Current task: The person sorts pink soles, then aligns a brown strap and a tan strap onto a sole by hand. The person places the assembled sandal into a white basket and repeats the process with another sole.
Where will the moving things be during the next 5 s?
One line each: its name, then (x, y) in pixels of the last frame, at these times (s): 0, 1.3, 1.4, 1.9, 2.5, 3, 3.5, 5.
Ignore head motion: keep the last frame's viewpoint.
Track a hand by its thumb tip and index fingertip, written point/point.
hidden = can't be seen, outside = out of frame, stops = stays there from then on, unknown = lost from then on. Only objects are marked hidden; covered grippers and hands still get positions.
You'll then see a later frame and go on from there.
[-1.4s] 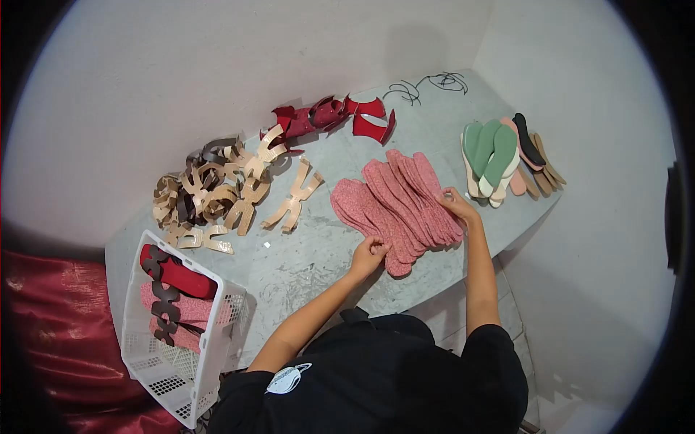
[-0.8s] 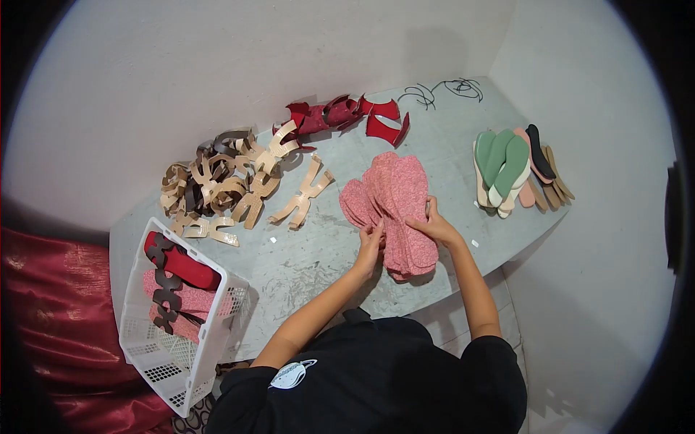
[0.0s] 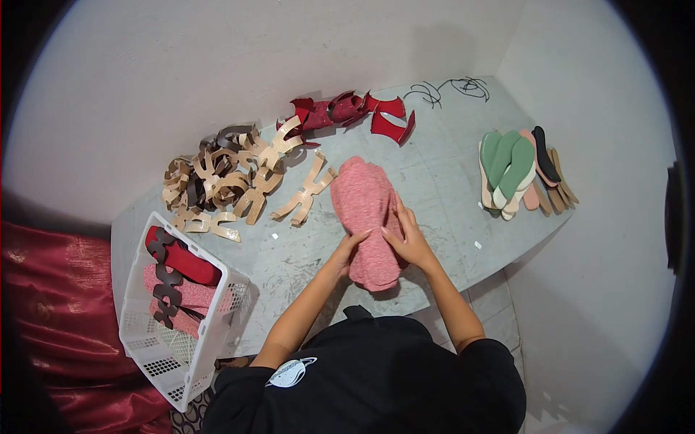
stack of pink soles: (367, 220) (388, 197) (389, 200) (401, 192) (406, 209) (408, 205) (403, 197) (405, 199)
left hand: (366, 230)/(374, 228) (381, 255)/(386, 222) (381, 251)/(385, 221) (406, 239)/(367, 184) (408, 201)/(381, 202) (411, 211)/(383, 199) (397, 193)/(377, 192) (273, 261)/(272, 251)
right hand: (382, 232)/(398, 195) (397, 228)/(399, 193) (403, 232)/(400, 198) (424, 205)/(413, 196) (432, 189)/(422, 197) (426, 197)/(422, 195) (421, 184)/(425, 175) (318, 281)/(312, 249)

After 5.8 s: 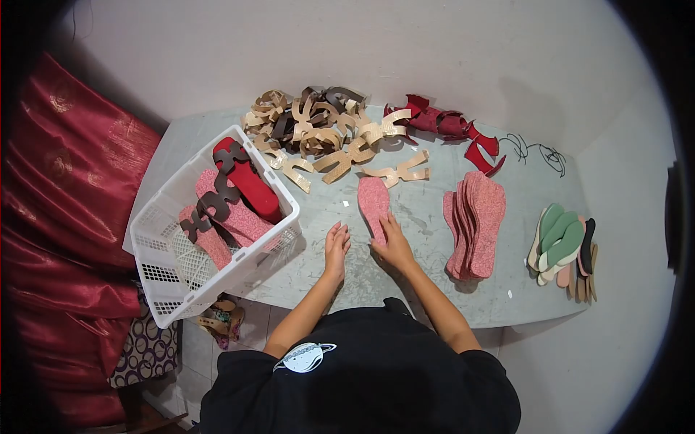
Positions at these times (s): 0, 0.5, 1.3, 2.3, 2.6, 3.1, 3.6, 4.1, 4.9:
pink sole with tan underside: (376, 213) (379, 212) (379, 230) stops
dark brown strap: hidden hidden hidden (282, 124) (286, 121) (295, 71) (345, 100) (365, 170) (378, 207)
left hand: (342, 230)/(340, 223) (365, 225)/(363, 219) (356, 221)/(358, 215) (291, 130)/(282, 131) (289, 125)/(284, 129) (286, 56)/(287, 50) (334, 70)/(334, 60) (389, 150)/(401, 124) (403, 192)/(417, 160)
right hand: (375, 241)/(382, 217) (384, 247)/(397, 222) (378, 251)/(387, 231) (338, 189)/(335, 175) (338, 205)/(335, 194) (345, 201)/(344, 189) (397, 163)/(393, 159) (404, 167)/(419, 142) (412, 186)/(407, 178)

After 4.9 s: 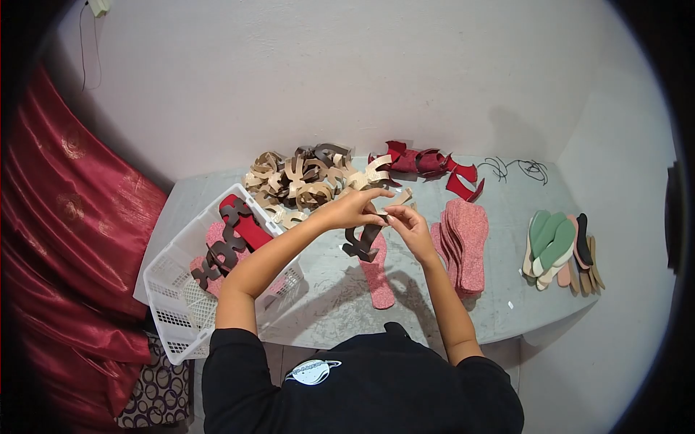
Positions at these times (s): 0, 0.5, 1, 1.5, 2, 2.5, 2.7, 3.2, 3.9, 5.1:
dark brown strap: (364, 240) (380, 228) (383, 222) (384, 228) (375, 248) (373, 253) (372, 253) (371, 253) (374, 249) (371, 247)
left hand: (383, 224)/(391, 195) (380, 229)/(371, 188) (397, 263)/(350, 235) (393, 249)/(359, 234) (358, 259)/(358, 226) (353, 260)/(358, 235) (349, 263)/(357, 235) (352, 262)/(356, 235) (352, 257)/(361, 234) (349, 269)/(359, 232)
right hand: (390, 218)/(386, 212) (397, 218)/(394, 213) (409, 212)/(407, 206) (413, 218)/(412, 212) (414, 237)/(411, 231) (412, 260)/(407, 253) (408, 256)/(406, 249) (384, 267)/(385, 251) (401, 257)/(394, 239) (389, 261)/(385, 245)

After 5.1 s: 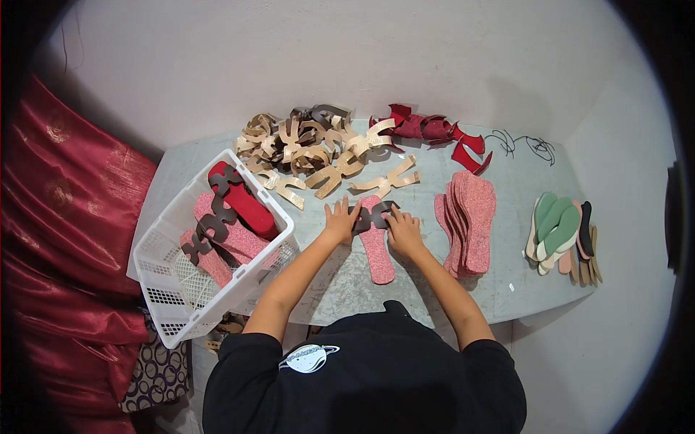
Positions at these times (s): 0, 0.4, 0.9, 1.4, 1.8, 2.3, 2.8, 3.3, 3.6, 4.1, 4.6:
pink sole with tan underside: (375, 242) (375, 242) (375, 241) (374, 238) (376, 236) (379, 233) (382, 246) (379, 254) stops
dark brown strap: (371, 217) (370, 213) (379, 217) (378, 217) (377, 217) (375, 215) (376, 226) (373, 232) (368, 233) stops
left hand: (347, 239)/(359, 201) (365, 240)/(367, 218) (370, 225)/(367, 212) (371, 225)/(361, 189) (370, 226)/(361, 193) (373, 226)/(362, 194) (373, 234)/(359, 200) (370, 244)/(355, 210) (367, 244)/(351, 212) (363, 243)/(349, 215) (364, 243)/(346, 217)
right hand: (390, 233)/(386, 216) (385, 234)/(380, 222) (375, 256)/(386, 232) (367, 270)/(385, 241) (376, 267)/(389, 239) (385, 270)/(398, 234) (384, 262)/(397, 237) (387, 259)/(396, 242) (385, 260)/(391, 240) (386, 262)/(386, 242) (388, 260)/(390, 237)

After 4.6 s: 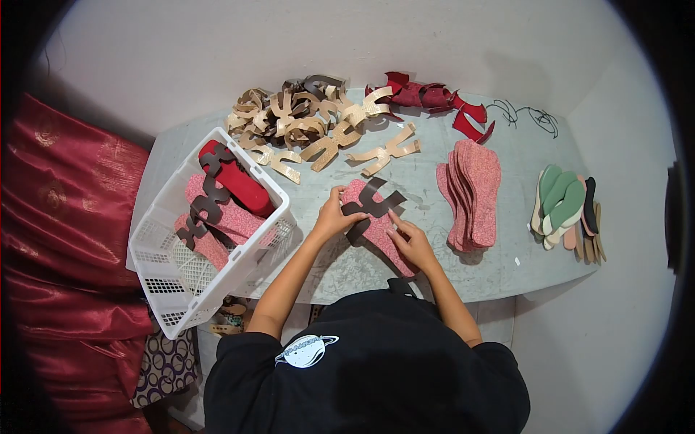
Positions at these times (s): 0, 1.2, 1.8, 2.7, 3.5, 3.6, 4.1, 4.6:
pink sole with tan underside: (378, 230) (385, 211) (382, 216) (383, 225) stops
dark brown strap: (367, 206) (373, 233) (366, 200) (367, 209) stops
left hand: (365, 216)/(344, 189) (361, 221)/(357, 219) (354, 233)/(356, 222) (364, 253)/(355, 224) (365, 253)/(358, 224) (366, 253)/(359, 224) (364, 250)/(356, 237) (364, 247)/(356, 239)
right hand: (390, 234)/(392, 209) (393, 232)/(387, 216) (382, 233)/(374, 222) (380, 252)/(371, 230) (378, 250)/(371, 232) (377, 250)/(371, 232) (377, 250)/(372, 231) (380, 274)/(372, 234)

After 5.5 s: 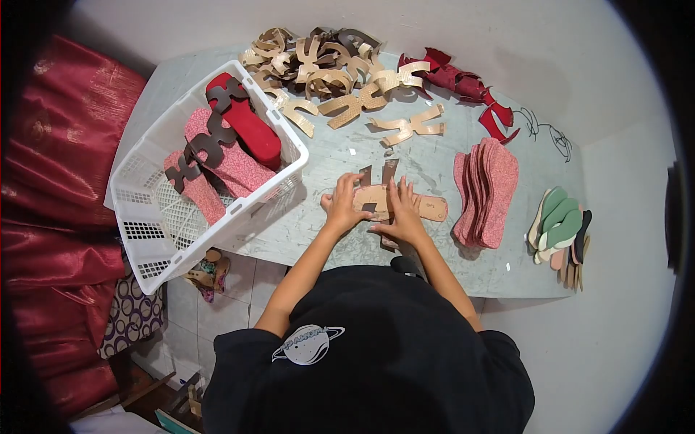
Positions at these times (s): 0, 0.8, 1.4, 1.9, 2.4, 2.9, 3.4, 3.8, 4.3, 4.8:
left hand: (373, 221)/(364, 179) (368, 217)/(358, 177) (372, 215)/(365, 184) (372, 215)/(370, 185) (369, 215)/(372, 187) (369, 214)/(372, 189) (373, 211)/(370, 189) (373, 210)/(370, 191) (367, 198)/(372, 190) (366, 198)/(371, 191)
right hand: (371, 231)/(393, 180) (363, 222)/(397, 179) (363, 222)/(396, 180) (363, 222)/(396, 180) (363, 221)/(396, 182) (365, 219)/(394, 182) (365, 218)/(390, 184) (366, 219)/(393, 185) (387, 176)/(395, 154) (369, 238)/(364, 218)

